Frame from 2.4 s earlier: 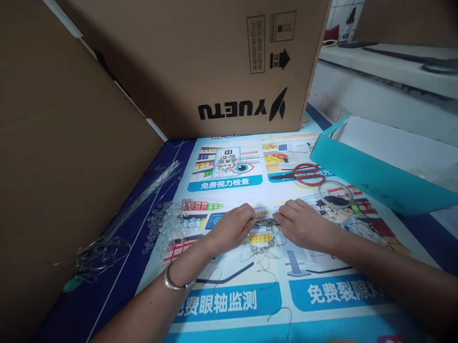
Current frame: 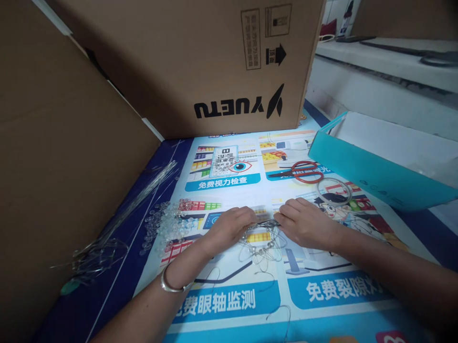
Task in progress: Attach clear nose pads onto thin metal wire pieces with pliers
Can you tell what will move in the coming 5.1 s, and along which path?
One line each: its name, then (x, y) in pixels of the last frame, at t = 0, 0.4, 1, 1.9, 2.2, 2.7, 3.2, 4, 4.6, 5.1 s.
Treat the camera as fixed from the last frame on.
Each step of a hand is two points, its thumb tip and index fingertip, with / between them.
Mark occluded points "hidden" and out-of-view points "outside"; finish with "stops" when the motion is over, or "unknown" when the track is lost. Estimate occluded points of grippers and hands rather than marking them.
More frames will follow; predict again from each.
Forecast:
yellow-handled needle-nose pliers: (273, 223) (272, 223) (272, 221) (272, 222) (272, 222) (284, 210) (287, 209) (293, 209) stops
right hand: (282, 225)/(278, 220) (282, 225)/(277, 220) (279, 225)/(278, 220) (280, 224)/(279, 221) (280, 224)/(278, 220) (289, 214)/(287, 208) (290, 225)/(285, 209) (273, 256)/(273, 246) (271, 254)/(274, 246) (275, 235)/(272, 228)

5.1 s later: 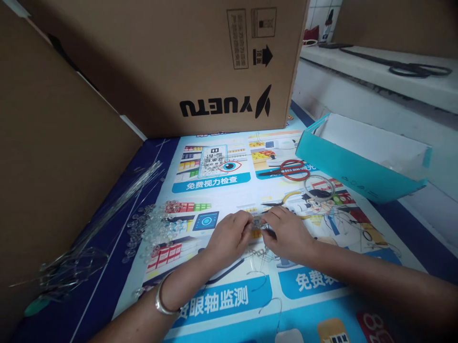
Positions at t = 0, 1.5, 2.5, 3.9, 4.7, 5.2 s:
left hand: (249, 226)/(252, 227) (249, 228)/(246, 236) (248, 229)/(245, 235) (250, 233)/(245, 239) (244, 232)/(248, 235) (250, 228)/(251, 232)

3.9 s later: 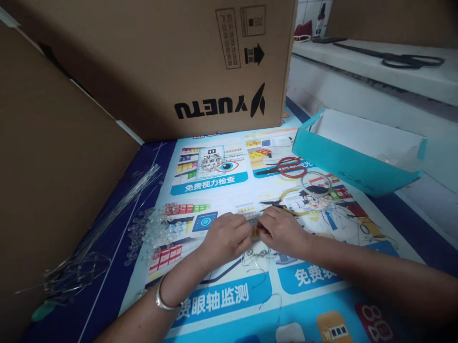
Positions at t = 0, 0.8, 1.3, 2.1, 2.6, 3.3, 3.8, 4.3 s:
yellow-handled needle-nose pliers: (281, 203) (281, 203) (281, 203) (281, 203) (280, 204) (280, 211) (276, 220) (275, 219)
left hand: (249, 231)/(244, 238) (243, 231)/(247, 233) (248, 226)/(249, 230) (250, 224)/(253, 227) (246, 223)/(250, 225) (244, 223)/(250, 225) (246, 226)/(250, 227) (247, 226)/(253, 227)
right hand: (263, 227)/(263, 228) (262, 227)/(262, 229) (261, 225)/(260, 226) (260, 225)/(259, 224) (285, 214)/(281, 195) (283, 218)/(280, 209) (278, 227)/(277, 218) (279, 224)/(276, 217)

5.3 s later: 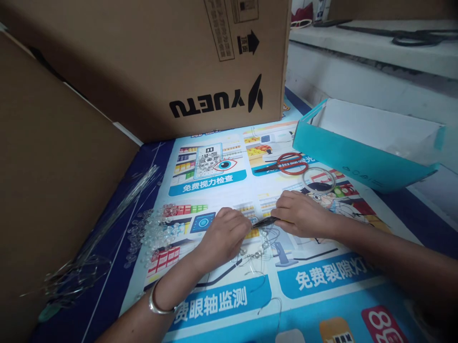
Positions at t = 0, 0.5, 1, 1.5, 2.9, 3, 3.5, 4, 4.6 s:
yellow-handled needle-nose pliers: (273, 219) (273, 219) (262, 211) (266, 207) (266, 212) (267, 209) (271, 195) stops
wire ring assembly with clear beads: (254, 240) (254, 241) (247, 228) (245, 225) (247, 227) (247, 228) (244, 223) (245, 223) (240, 221)
left hand: (245, 231)/(252, 231) (244, 231)/(253, 231) (236, 217)/(242, 215) (233, 214)/(240, 213) (236, 220)/(242, 221) (235, 218)/(240, 218) (228, 212)/(233, 212) (230, 215)/(233, 216) (232, 215)/(235, 216)
right hand: (277, 223)/(277, 219) (277, 222)/(279, 219) (266, 213)/(268, 209) (269, 211)/(267, 206) (271, 216)/(272, 211) (270, 213)/(270, 208) (274, 204)/(269, 192) (265, 222)/(254, 217) (234, 264)/(231, 236)

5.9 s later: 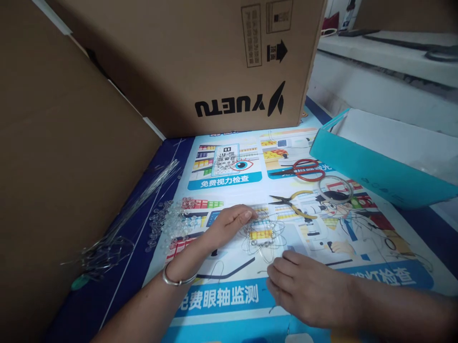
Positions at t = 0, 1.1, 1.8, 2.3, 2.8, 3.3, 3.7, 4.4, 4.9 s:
thin curved metal wire piece: (270, 279) (276, 257) (277, 235) (279, 231) (271, 222) (267, 219) (261, 220) (265, 221) (266, 220)
left hand: (251, 213)/(258, 219) (249, 212)/(253, 213) (259, 234)/(262, 233) (252, 222)/(257, 219) (257, 221)/(264, 220) (257, 222)/(262, 222) (256, 219)/(258, 223) (256, 223)/(260, 225) (259, 228)/(262, 229)
right hand: (282, 297)/(274, 289) (288, 273)/(286, 275) (289, 236)/(286, 239) (288, 233)/(287, 235) (278, 230)/(277, 231) (275, 225)/(274, 227) (273, 227)/(258, 219) (277, 221)/(270, 219) (278, 215)/(273, 217)

